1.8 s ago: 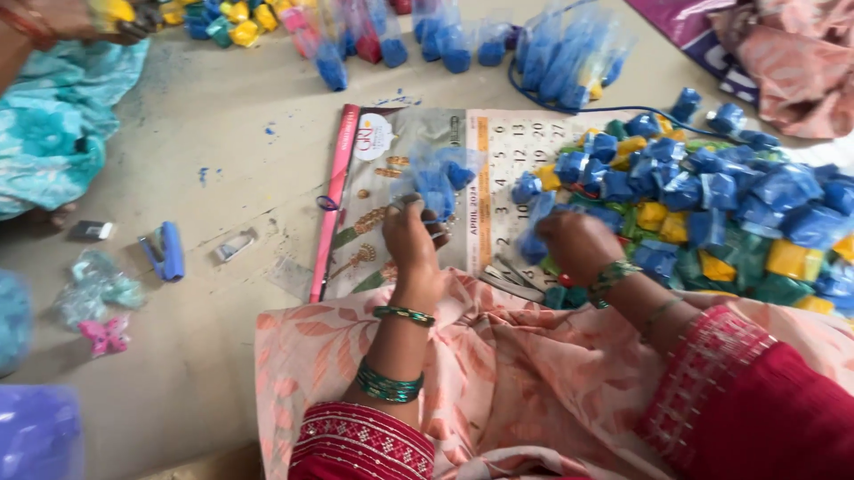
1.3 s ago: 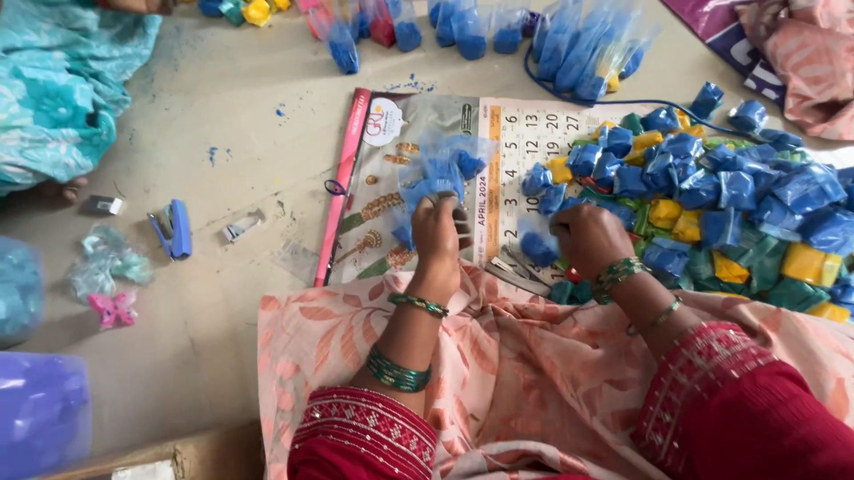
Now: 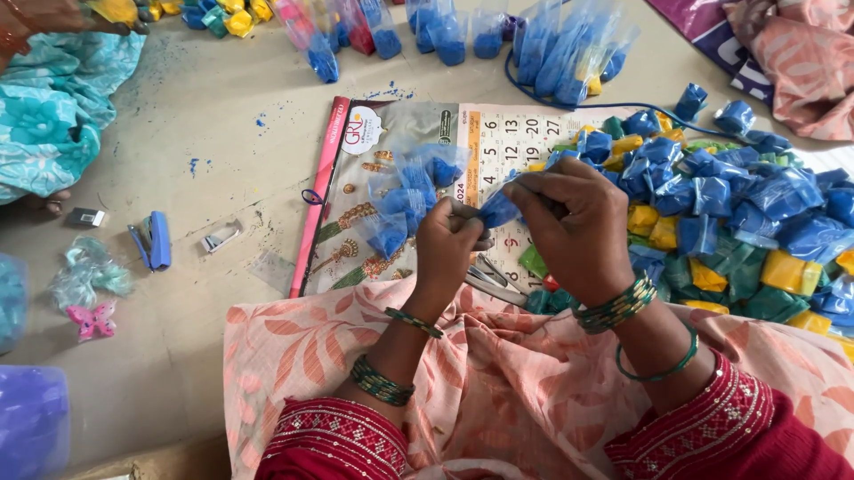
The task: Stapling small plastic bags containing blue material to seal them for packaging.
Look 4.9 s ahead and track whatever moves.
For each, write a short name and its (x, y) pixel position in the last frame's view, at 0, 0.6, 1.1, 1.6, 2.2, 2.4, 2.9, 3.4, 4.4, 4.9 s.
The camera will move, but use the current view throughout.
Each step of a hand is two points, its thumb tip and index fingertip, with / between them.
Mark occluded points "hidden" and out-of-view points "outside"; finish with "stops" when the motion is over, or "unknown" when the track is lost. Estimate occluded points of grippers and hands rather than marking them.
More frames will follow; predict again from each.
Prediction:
small clear plastic bag of blue powder: (499, 209) (520, 225) (539, 208) (521, 215) (535, 224) (536, 227) (518, 206) (523, 197) (512, 203) (500, 214)
left hand: (478, 220)/(476, 218) (485, 223)/(488, 230) (505, 236)/(514, 223) (495, 229)/(492, 229) (501, 240)/(508, 231) (505, 243)/(518, 233) (503, 237)/(512, 222) (500, 229)/(487, 225) (512, 228)/(497, 206) (496, 217)/(468, 205)
right hand: (514, 192)/(516, 183) (550, 211)/(559, 189) (577, 172)/(591, 155) (561, 190)/(577, 172) (585, 235)/(588, 199) (582, 226)/(588, 198) (557, 197)/(588, 128) (509, 233)/(509, 215) (499, 243)/(507, 232) (486, 259)/(495, 248)

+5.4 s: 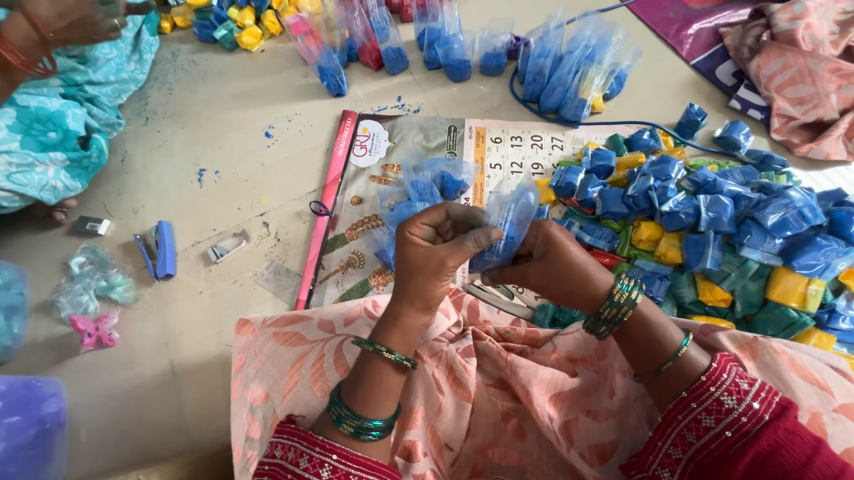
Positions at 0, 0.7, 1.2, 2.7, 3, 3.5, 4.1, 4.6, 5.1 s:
small clear plastic bag of blue powder: (500, 235) (481, 243) (468, 239) (478, 236) (479, 242) (485, 252) (477, 248) (495, 254) (506, 240)
left hand: (496, 237)/(484, 228) (479, 225)/(467, 225) (451, 212)/(439, 212) (464, 216)/(450, 210) (463, 215)/(448, 208) (471, 223)/(459, 218) (478, 225)/(474, 217) (464, 227)/(458, 213) (452, 226)/(450, 215)
right hand: (490, 281)/(487, 265) (481, 287)/(481, 275) (503, 268)/(497, 241) (499, 235)/(512, 215) (493, 224)/(497, 211) (498, 223)/(503, 219) (497, 225)/(506, 191) (503, 242)/(507, 238) (509, 229)/(518, 225)

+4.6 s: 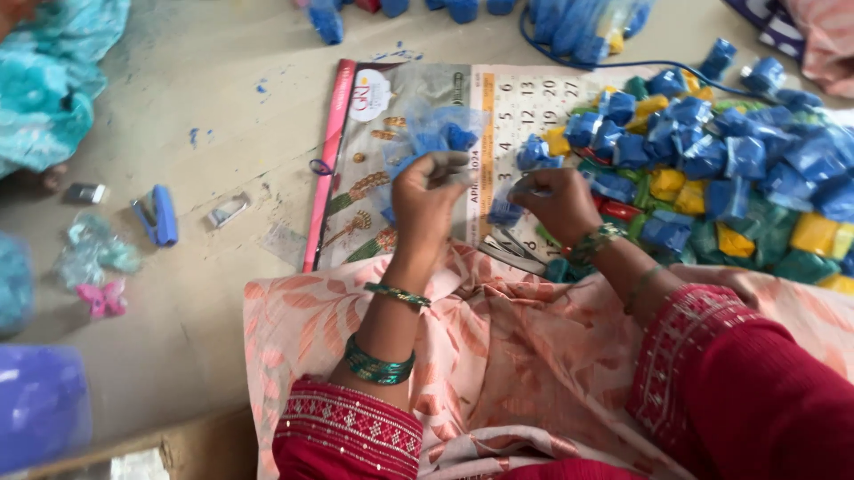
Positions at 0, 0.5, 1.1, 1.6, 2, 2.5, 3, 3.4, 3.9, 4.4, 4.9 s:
small clear plastic bag of blue powder: (506, 208) (517, 194) (515, 182) (510, 195) (510, 190) (499, 179) (514, 179) (495, 175) (510, 183) (513, 191) (497, 184)
left hand: (476, 178)/(470, 163) (464, 177)/(461, 165) (466, 182)/(464, 172) (470, 185)/(471, 175) (474, 190)/(473, 180) (501, 188)/(484, 164) (521, 176)/(508, 170) (471, 146)/(461, 145) (480, 152)/(469, 147) (507, 170)/(497, 165) (483, 152)/(470, 155)
right hand: (514, 195)/(518, 191) (520, 182)/(530, 178) (525, 177)/(529, 176) (528, 180)/(532, 180) (527, 176)/(530, 173) (542, 145)/(540, 132) (539, 136)/(535, 125) (530, 153)/(528, 142) (514, 156)/(520, 143) (525, 142)/(536, 134) (516, 167)/(513, 143)

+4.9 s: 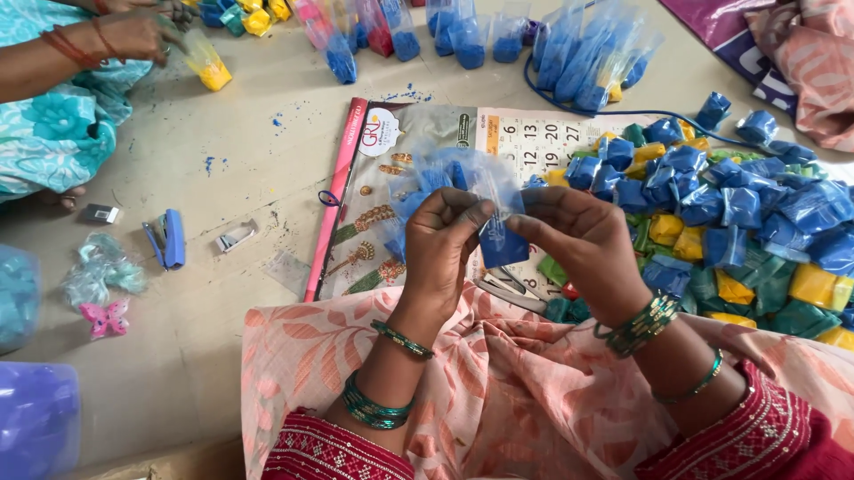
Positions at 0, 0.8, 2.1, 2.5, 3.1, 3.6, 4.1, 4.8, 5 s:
left hand: (490, 206)/(477, 209) (472, 199)/(461, 196) (495, 212)/(497, 193) (502, 215)/(503, 203) (489, 214)/(498, 206) (481, 206)/(492, 209) (504, 218)/(505, 197) (508, 226)/(505, 192) (502, 221)/(499, 193)
right hand: (522, 224)/(520, 198) (504, 236)/(513, 208) (538, 202)/(544, 181) (527, 209)/(528, 202) (533, 209)/(523, 203) (516, 224)/(508, 211) (522, 210)/(517, 186) (525, 207)/(519, 201) (521, 223)/(510, 203)

